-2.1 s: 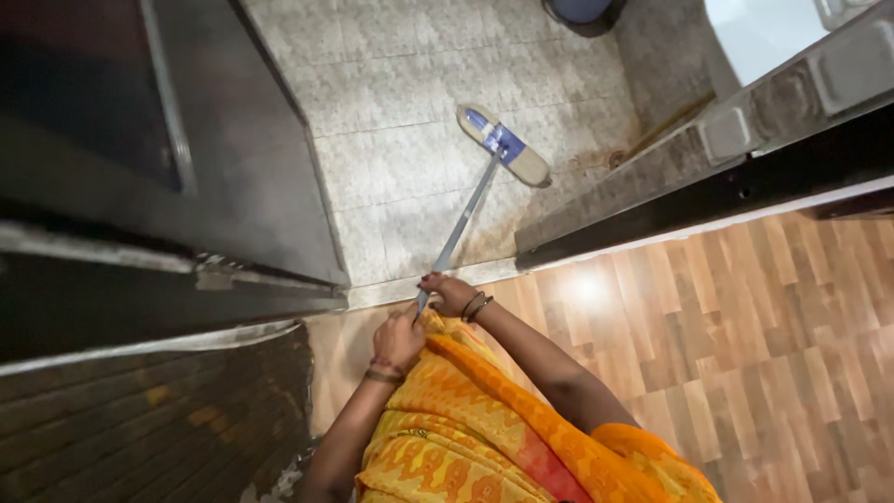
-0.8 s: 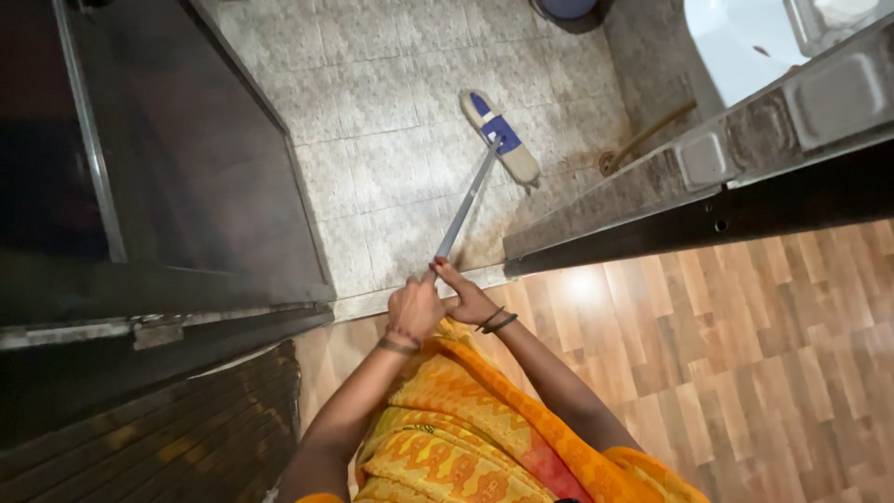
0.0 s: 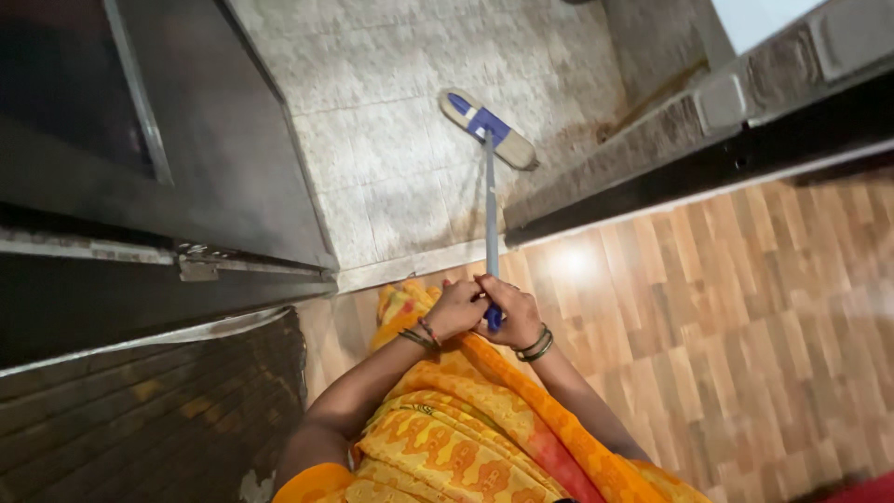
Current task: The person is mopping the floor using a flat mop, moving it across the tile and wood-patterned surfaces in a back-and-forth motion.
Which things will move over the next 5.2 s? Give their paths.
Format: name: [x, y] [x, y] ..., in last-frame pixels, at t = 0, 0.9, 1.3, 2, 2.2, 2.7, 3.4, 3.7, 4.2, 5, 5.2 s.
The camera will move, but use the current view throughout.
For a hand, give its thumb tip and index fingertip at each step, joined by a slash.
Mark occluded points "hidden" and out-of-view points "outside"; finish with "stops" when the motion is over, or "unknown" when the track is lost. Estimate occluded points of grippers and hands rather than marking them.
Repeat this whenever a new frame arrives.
flat mop with grey handle and blue-beige head: [490, 194] [479, 167] [484, 155] [441, 202] [448, 195] [447, 272] [449, 292] [425, 232] [384, 175] [408, 278] [406, 269]
left hand: [484, 299]/[488, 296] [476, 269]/[483, 262] [462, 243]/[471, 234] [444, 300]/[443, 304] [442, 276]/[446, 276] [461, 360]/[465, 357] [478, 381]/[480, 376] [451, 317]/[451, 314] [412, 255]/[416, 257] [472, 360]/[468, 355] [467, 347]/[461, 340]
right hand: [471, 318]/[486, 272] [470, 310]/[463, 305] [453, 283]/[448, 279] [432, 366]/[430, 354] [426, 340]/[423, 323] [479, 453]/[476, 443] [508, 462]/[499, 456] [454, 381]/[446, 374] [401, 313]/[398, 301] [487, 429]/[472, 420] [479, 413]/[458, 404]

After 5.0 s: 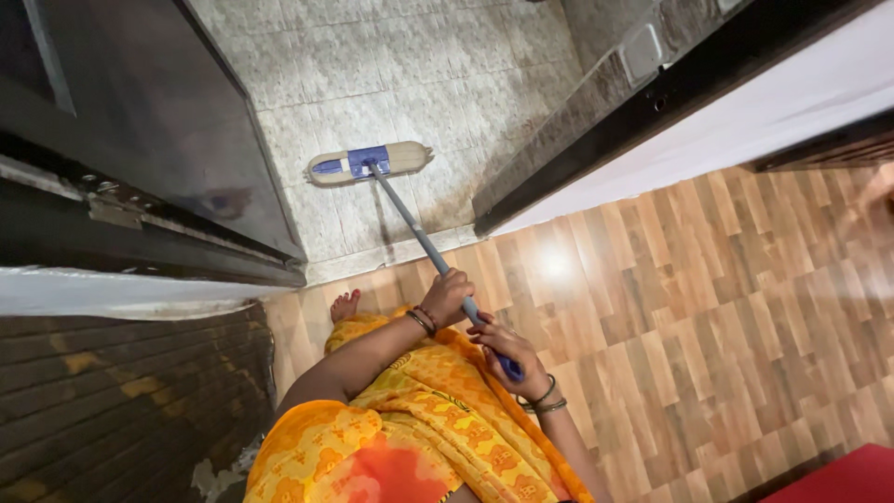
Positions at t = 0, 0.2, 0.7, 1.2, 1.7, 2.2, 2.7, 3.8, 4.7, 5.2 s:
flat mop with grey handle and blue-beige head: [409, 219] [407, 209] [373, 137] [368, 127] [404, 216] [407, 202] [367, 122] [408, 229] [363, 131] [390, 174]
left hand: [473, 305]/[469, 300] [467, 293]/[462, 286] [407, 228]/[407, 224] [407, 217]/[409, 213] [466, 311]/[466, 302] [468, 303]/[464, 295] [395, 204]/[398, 207] [468, 323]/[468, 313] [400, 218]/[400, 213] [437, 259]/[438, 253]
right hand: [492, 350]/[478, 341] [484, 334]/[464, 324] [401, 268]/[391, 261] [393, 256]/[393, 253] [484, 354]/[476, 355] [477, 346]/[465, 335] [379, 240]/[373, 232] [485, 371]/[476, 364] [394, 249]/[384, 243] [441, 302]/[440, 299]

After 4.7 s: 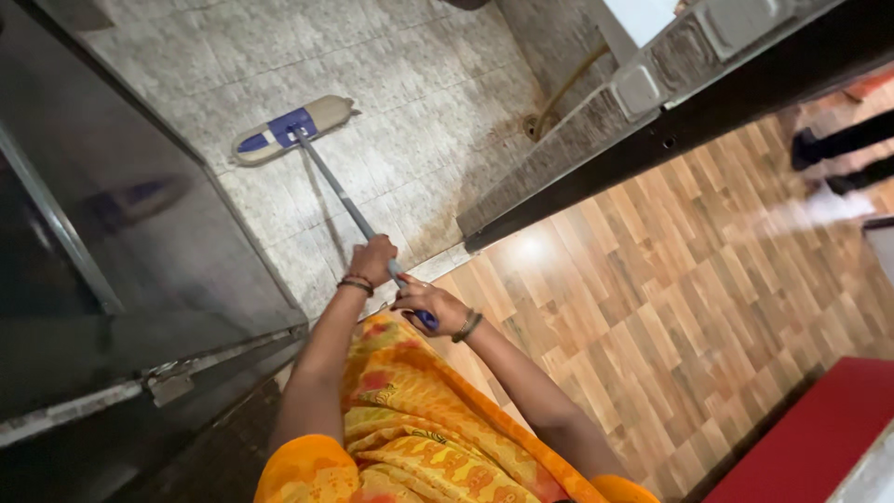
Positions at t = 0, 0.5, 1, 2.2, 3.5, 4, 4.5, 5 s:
flat mop with grey handle and blue-beige head: [342, 196] [383, 237] [480, 294] [411, 214] [406, 261] [392, 236] [415, 308] [480, 361]
left hand: [395, 266]/[394, 261] [442, 300]/[442, 295] [517, 391]/[526, 381] [435, 288]/[437, 288] [459, 350]/[463, 347] [426, 314]/[431, 311] [466, 376]/[469, 370] [543, 440]/[542, 431]
right hand: [406, 313]/[395, 310] [470, 361]/[468, 358] [561, 472]/[556, 469] [435, 348]/[431, 341] [487, 414]/[477, 408] [437, 379]/[430, 371] [501, 463]/[499, 456] outside

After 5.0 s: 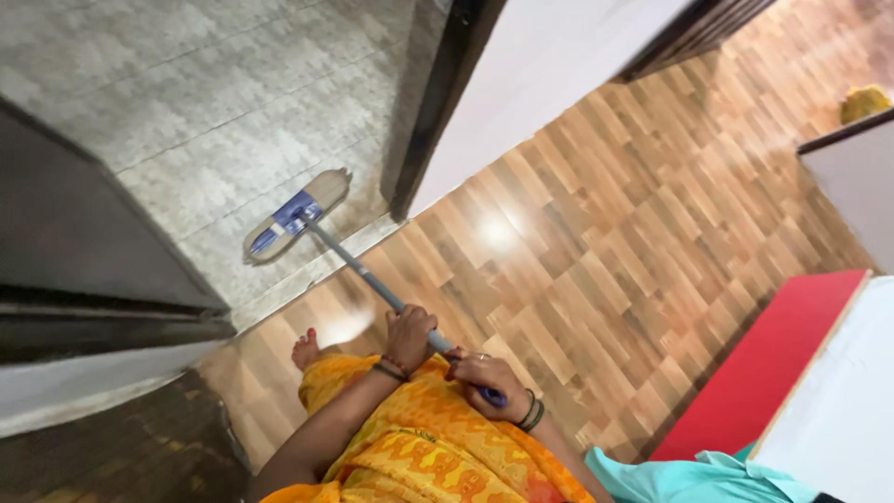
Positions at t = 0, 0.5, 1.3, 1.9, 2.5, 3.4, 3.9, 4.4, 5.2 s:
flat mop with grey handle and blue-beige head: [348, 258] [336, 220] [273, 167] [288, 234] [284, 212] [271, 195] [316, 259] [322, 261] [284, 178]
left hand: [437, 340]/[434, 331] [412, 304]/[409, 297] [337, 257]/[345, 251] [388, 310]/[388, 303] [377, 296]/[376, 289] [346, 271]/[350, 269] [407, 342]/[410, 336] [410, 346]/[409, 342] [326, 260]/[326, 236]
right hand: [467, 380]/[455, 376] [437, 343]/[422, 343] [340, 287]/[336, 286] [400, 342]/[388, 338] [389, 322]/[368, 315] [343, 307]/[337, 303] [426, 386]/[411, 376] [424, 393]/[414, 383] [333, 302]/[323, 289]

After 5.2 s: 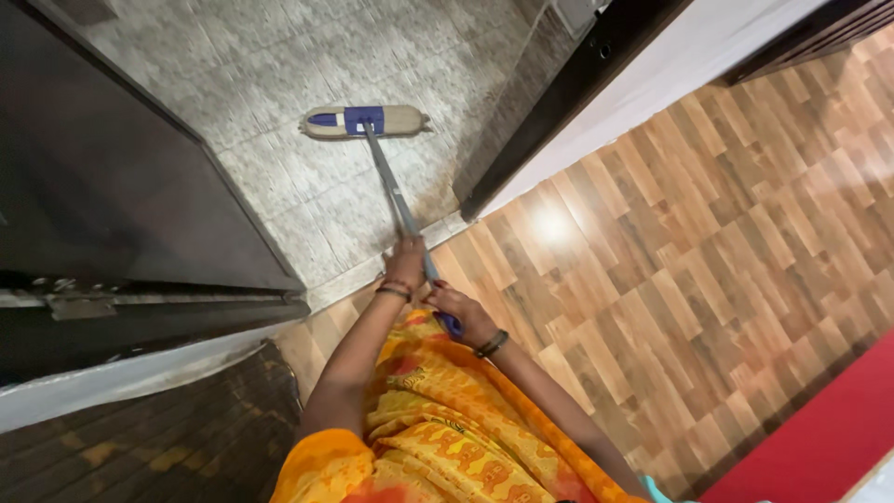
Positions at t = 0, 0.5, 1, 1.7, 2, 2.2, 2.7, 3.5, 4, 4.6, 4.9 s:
flat mop with grey handle and blue-beige head: [393, 187] [403, 226] [398, 258] [365, 180] [359, 168] [354, 161] [379, 133] outside [449, 82] [392, 205] [385, 201]
left hand: [419, 266]/[420, 242] [419, 335]/[427, 334] [422, 406]/[403, 393] [369, 322]/[364, 318] [351, 304]/[343, 297] [344, 303]/[333, 286] [360, 274]/[354, 259] [445, 98]/[438, 95] [430, 201]/[413, 189] [337, 368]/[338, 338] [357, 357]/[347, 341]
right hand: [436, 314]/[430, 301] [426, 368]/[419, 335] [424, 408]/[397, 393] [369, 314]/[352, 310] [349, 298]/[335, 288] [342, 298]/[332, 289] [365, 249]/[353, 245] [433, 87]/[428, 83] [424, 188]/[409, 175] [369, 308]/[354, 307] [375, 315]/[362, 315]

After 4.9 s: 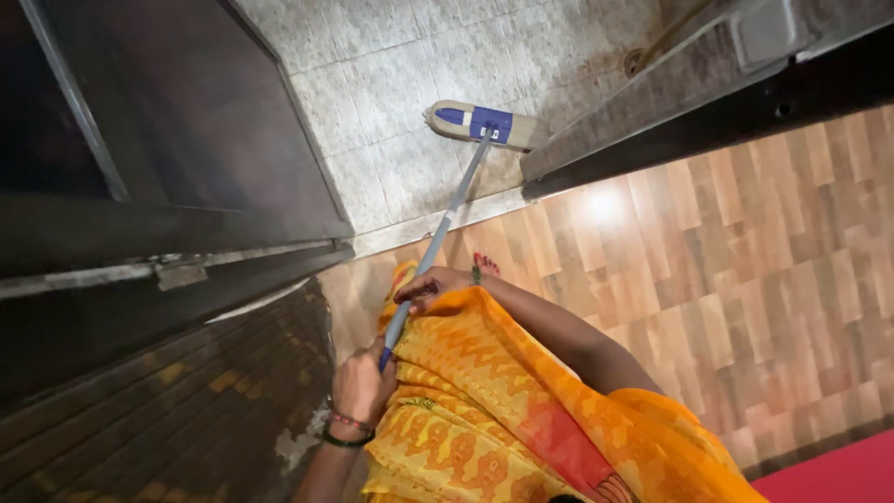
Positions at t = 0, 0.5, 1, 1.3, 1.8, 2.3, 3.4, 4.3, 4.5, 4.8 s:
flat mop with grey handle and blue-beige head: [454, 203] [532, 143] [556, 101] [540, 127] [468, 235] [467, 241] [477, 184] [482, 171] [489, 136] [492, 127]
left hand: [390, 359]/[384, 338] [479, 267]/[476, 253] [507, 222]/[502, 207] [501, 253]/[504, 237] [424, 397]/[415, 378] [433, 407]/[428, 391] [449, 339]/[445, 312] [464, 317]/[460, 298] [472, 269]/[470, 247] [473, 266]/[465, 244]
right hand: [414, 313]/[401, 308] [488, 277]/[467, 239] [509, 220]/[498, 182] [496, 242]/[484, 212] [435, 376]/[414, 359] [462, 373]/[432, 362] [460, 316]/[439, 305] [482, 327]/[453, 283] [478, 286]/[461, 239] [481, 268]/[460, 237]

